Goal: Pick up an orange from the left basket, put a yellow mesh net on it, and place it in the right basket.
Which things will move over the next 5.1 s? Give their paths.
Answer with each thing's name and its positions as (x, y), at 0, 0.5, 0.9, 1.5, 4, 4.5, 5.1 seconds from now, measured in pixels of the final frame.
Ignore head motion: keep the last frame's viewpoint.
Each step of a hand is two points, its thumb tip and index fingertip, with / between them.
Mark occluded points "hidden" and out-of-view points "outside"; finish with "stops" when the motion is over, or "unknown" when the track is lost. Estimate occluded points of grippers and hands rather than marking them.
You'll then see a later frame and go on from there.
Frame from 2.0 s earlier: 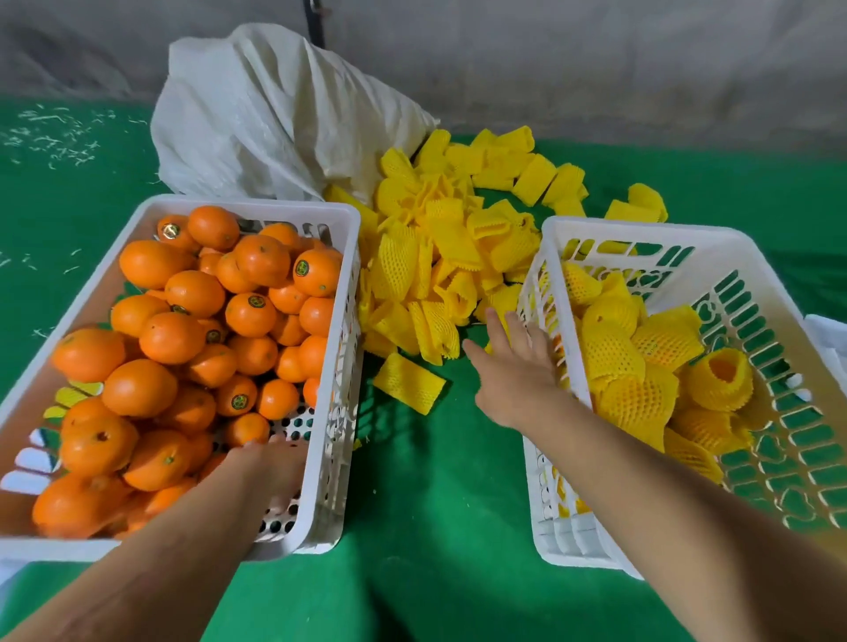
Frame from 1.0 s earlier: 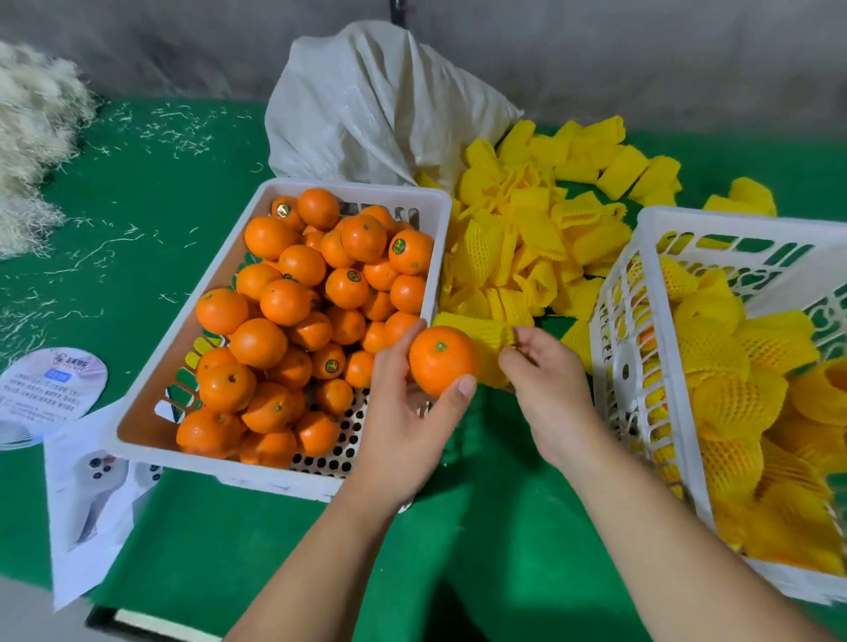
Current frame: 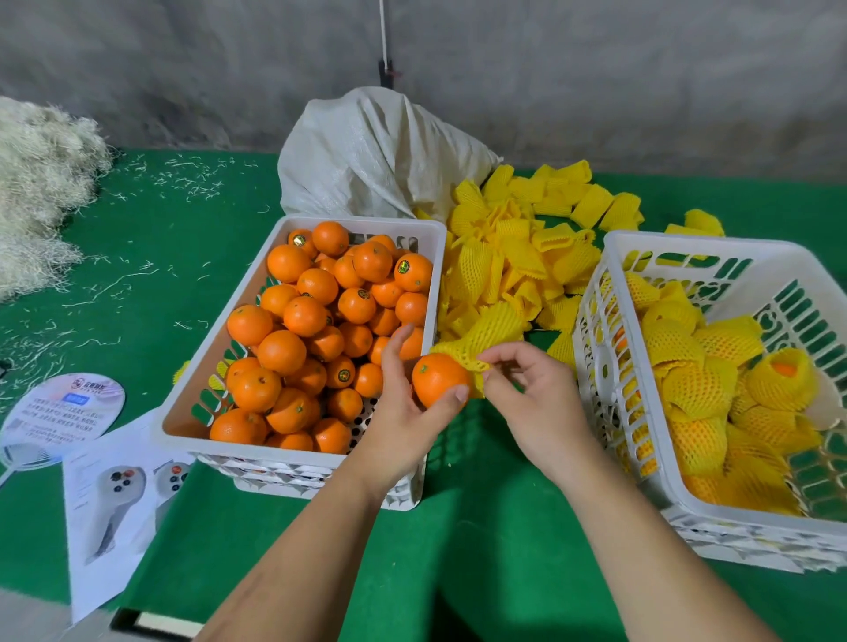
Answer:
orange: (441, 380) (421, 378) (429, 373) (423, 371) hidden hidden hidden
yellow mesh net: (483, 338) (429, 340) (443, 334) (428, 342) (720, 300) stops
yellow mesh net: hidden hidden hidden hidden (501, 328) (501, 328) (476, 334)
left hand: (464, 386)/(424, 330) (410, 355)/(413, 347) (454, 380)/(431, 352) (442, 382)/(420, 343) (407, 388)/(381, 352) (403, 384)/(396, 375) (406, 361)/(376, 349)
right hand: (482, 371)/(477, 361) (433, 391)/(441, 360) (479, 376)/(471, 352) (461, 381)/(462, 361) (527, 357)/(531, 309) (502, 373)/(507, 352) (497, 329)/(496, 324)

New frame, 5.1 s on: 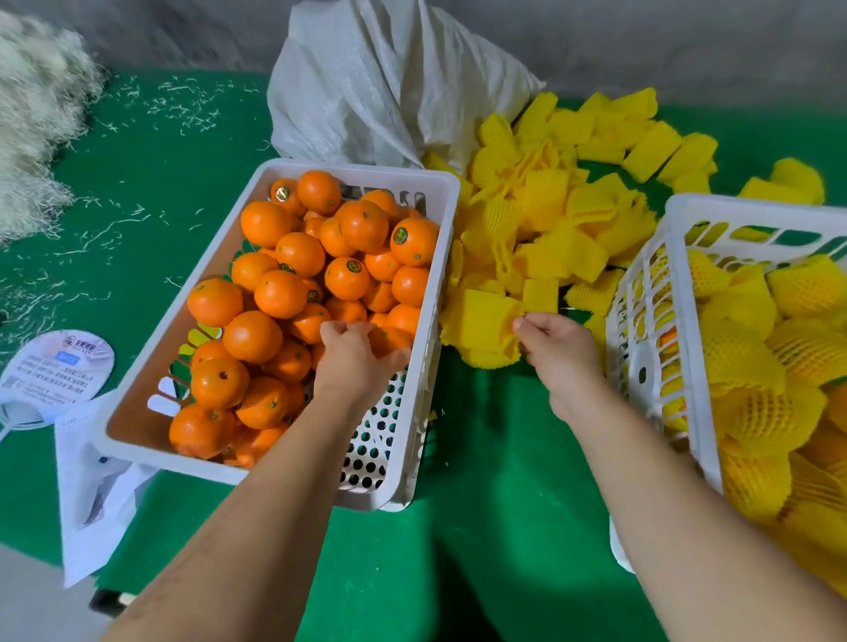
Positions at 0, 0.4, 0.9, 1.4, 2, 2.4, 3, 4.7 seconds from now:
orange: (386, 343) (391, 328) (482, 386) (478, 385) (424, 348) (433, 337) (425, 341) (738, 245)
yellow mesh net: (487, 322) (505, 337) (486, 320) (479, 332) (439, 349) (441, 334) (429, 337) (747, 254)
yellow mesh net: (487, 352) (489, 378) (496, 465) stops
left hand: (400, 350)/(369, 331) (410, 344)/(367, 313) (501, 464)/(477, 382) (487, 464)/(498, 383) (448, 391)/(409, 334) (445, 396)/(422, 334) (434, 383)/(387, 326) (394, 414)/(391, 371)
right hand: (512, 319)/(512, 312) (544, 358)/(541, 322) (517, 372)/(515, 329) (495, 365)/(484, 341) (472, 421)/(462, 399) (462, 401)/(462, 366) (471, 393)/(471, 362) (500, 477)/(478, 445)

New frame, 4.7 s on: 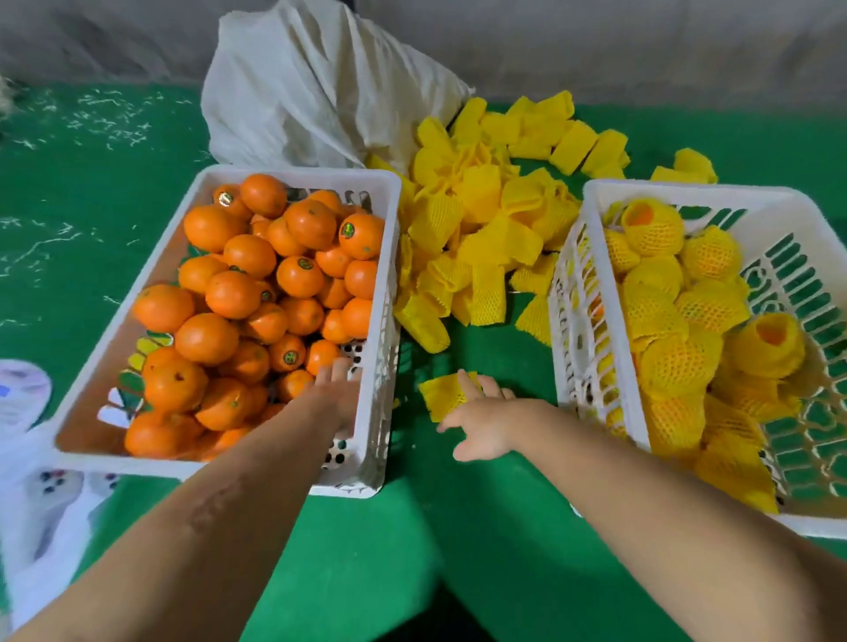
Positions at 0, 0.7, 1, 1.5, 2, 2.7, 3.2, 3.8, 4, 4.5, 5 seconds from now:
orange: hidden hidden hidden hidden (349, 354) (402, 379) (398, 388) (381, 372) (373, 367) (373, 352) (353, 344)
yellow mesh net: (447, 394) (416, 384) (409, 384) (414, 391) (431, 365) (440, 346) (439, 355) (410, 347) (402, 332) (385, 336) (365, 326)
left hand: (356, 404)/(350, 364) (321, 389)/(328, 347) (321, 390)/(322, 344) (333, 409)/(344, 351) (367, 370)/(335, 353) (411, 377)/(399, 329) (401, 381)/(406, 349) (413, 372)/(374, 328) (397, 374)/(377, 338) (392, 385)/(355, 345) (371, 375)/(324, 340)
right hand: (461, 449)/(439, 424) (423, 381)/(423, 343) (419, 377)/(417, 348) (422, 378)/(421, 349) (428, 371)/(450, 316) (432, 349)/(450, 313) (422, 351)/(430, 346) (413, 366)/(408, 353) (401, 376)/(406, 344) (398, 404)/(389, 384) (405, 389)/(404, 373)

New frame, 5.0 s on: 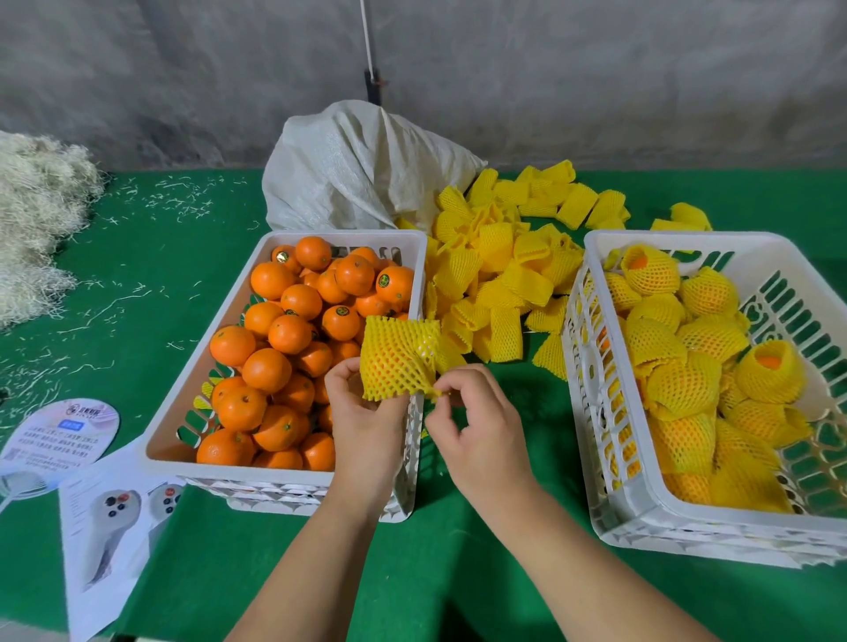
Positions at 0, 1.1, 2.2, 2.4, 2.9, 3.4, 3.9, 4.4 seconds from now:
orange: (396, 363) hidden hidden hidden (739, 319) stops
yellow mesh net: (400, 357) (749, 313) stops
orange with sticker: hidden hidden (363, 379) (370, 371) (441, 384) (456, 412) (448, 394) (428, 387)
yellow mesh net: (446, 356) (446, 356) (449, 358) (443, 382) (469, 356) (473, 353) (458, 343) (435, 356)
left hand: (410, 387)/(372, 360) (382, 414)/(357, 385) (396, 407)/(379, 379) (392, 373)/(374, 362) (460, 393)/(426, 343) (469, 401)/(463, 370) (458, 381)/(454, 364) (409, 370)/(420, 367)
right hand: (439, 398)/(438, 385) (660, 305)/(743, 306) (458, 384)/(459, 377) (460, 418)/(463, 405) (478, 381)/(478, 364) (497, 358)/(493, 351) (486, 366)/(482, 356) (459, 400)/(459, 382)

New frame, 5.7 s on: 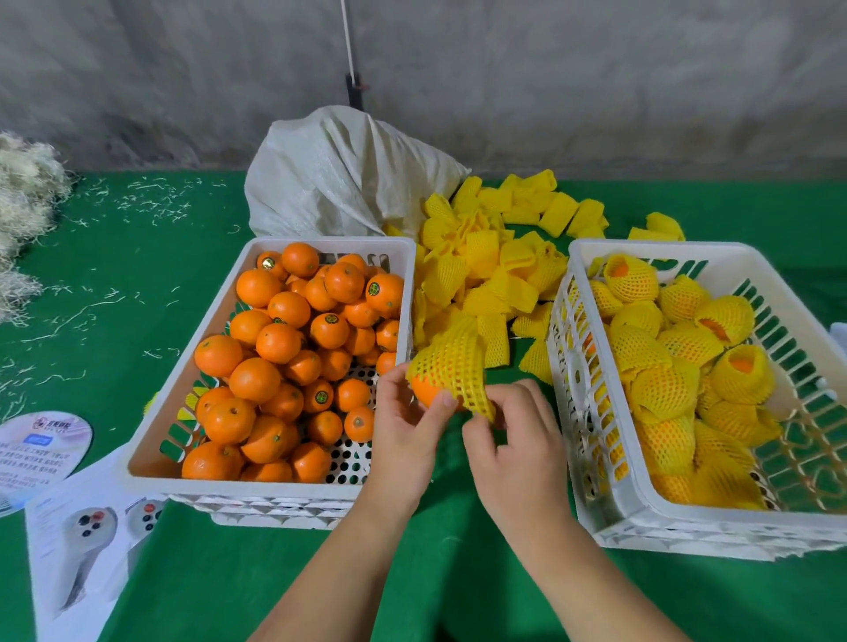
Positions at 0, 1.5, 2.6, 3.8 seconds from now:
orange with sticker: (435, 381) (455, 385) hidden hidden
yellow mesh net: (453, 367) (464, 398) hidden (784, 456)
yellow mesh net: hidden hidden (449, 356) (424, 381)
left hand: (455, 390)/(424, 364) (462, 416)/(435, 364) (360, 431)/(382, 396) (370, 390)/(413, 390)
right hand: (482, 411)/(482, 401) (425, 386)/(453, 356) (457, 419)/(448, 387) (410, 395)/(409, 384)

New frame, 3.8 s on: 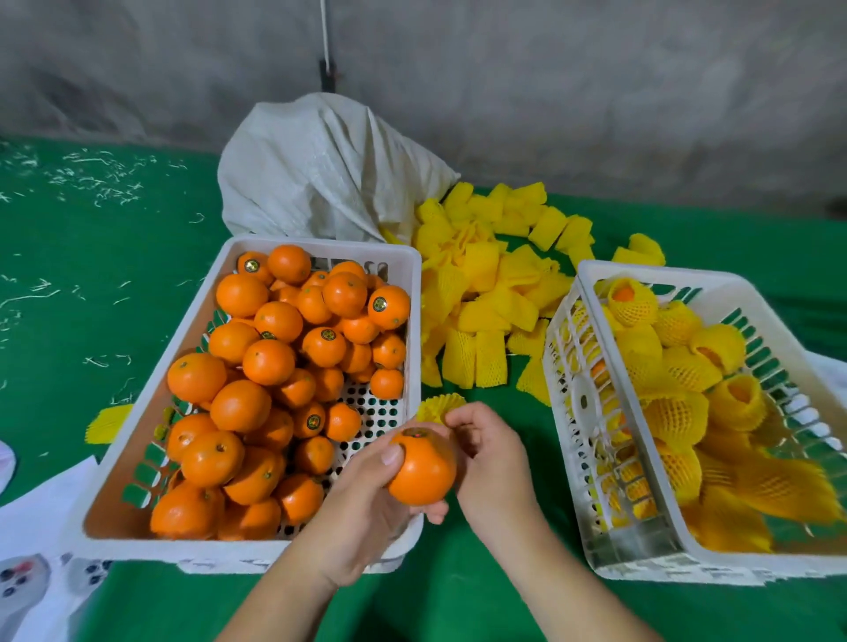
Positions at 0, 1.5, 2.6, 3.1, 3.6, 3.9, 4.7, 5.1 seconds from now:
orange: (420, 465) (405, 441) (536, 414) hidden hidden hidden hidden hidden
yellow mesh net: (439, 410) (409, 415) (527, 402) (689, 320) stops
orange with sticker: (388, 307) (388, 307) (388, 307) (388, 307) (388, 307) (387, 325) (433, 420) (439, 461)
yellow mesh net: (459, 357) (459, 357) (459, 357) (459, 357) (459, 357) (459, 357) (463, 381) (455, 401)
left hand: (414, 441)/(446, 432) (415, 424)/(422, 396) (476, 492)/(438, 400) (438, 445)/(436, 407) (403, 352)/(389, 293) (384, 343)/(385, 305) (451, 433)/(439, 396) (466, 484)/(461, 424)
right hand: (435, 434)/(438, 423) (407, 491)/(435, 399) (507, 398)/(560, 357) (555, 376)/(614, 318) (504, 411)/(491, 375) (472, 414)/(459, 384) (459, 399)/(456, 396) (454, 434)/(464, 398)

